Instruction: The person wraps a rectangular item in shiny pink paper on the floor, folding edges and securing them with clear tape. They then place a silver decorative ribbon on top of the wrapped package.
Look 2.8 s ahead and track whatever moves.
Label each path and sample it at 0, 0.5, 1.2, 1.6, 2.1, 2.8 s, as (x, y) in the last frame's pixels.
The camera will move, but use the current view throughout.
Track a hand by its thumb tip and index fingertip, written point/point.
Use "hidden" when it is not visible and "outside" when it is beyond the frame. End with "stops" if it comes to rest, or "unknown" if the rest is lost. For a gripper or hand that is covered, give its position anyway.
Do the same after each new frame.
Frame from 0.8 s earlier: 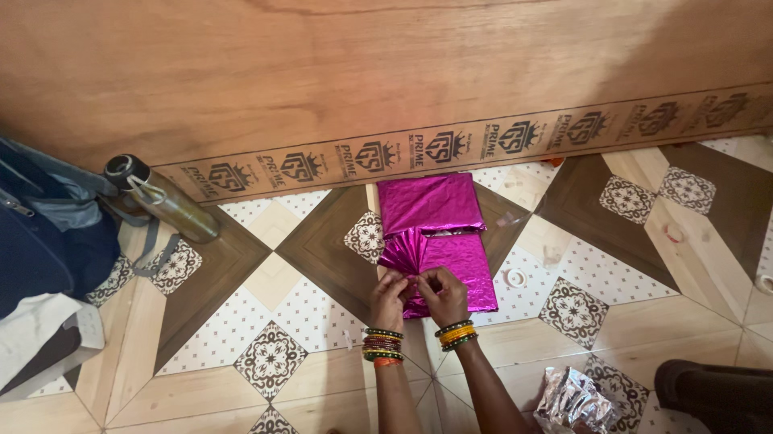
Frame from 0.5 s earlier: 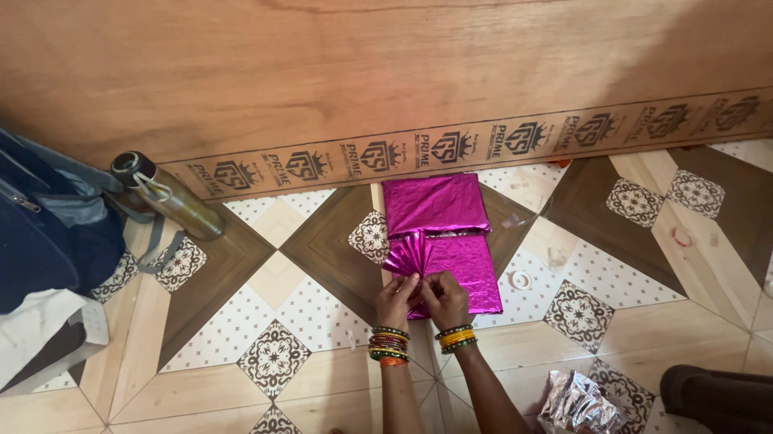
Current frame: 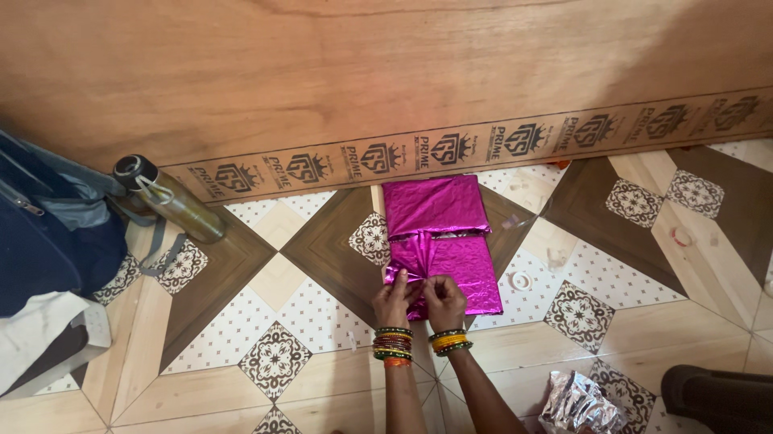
pleated pink foil fan decoration: (412, 258) (417, 257) (412, 269) (404, 278) (407, 283) (406, 299)
left hand: (404, 273)/(407, 280) (395, 271)/(392, 268) (408, 263)/(403, 261) (400, 252)/(393, 244) (399, 274)/(389, 253) (414, 278)/(402, 271)
right hand: (427, 283)/(428, 284) (430, 281)/(429, 284) (423, 292)/(426, 295) (419, 297)/(422, 299) stops

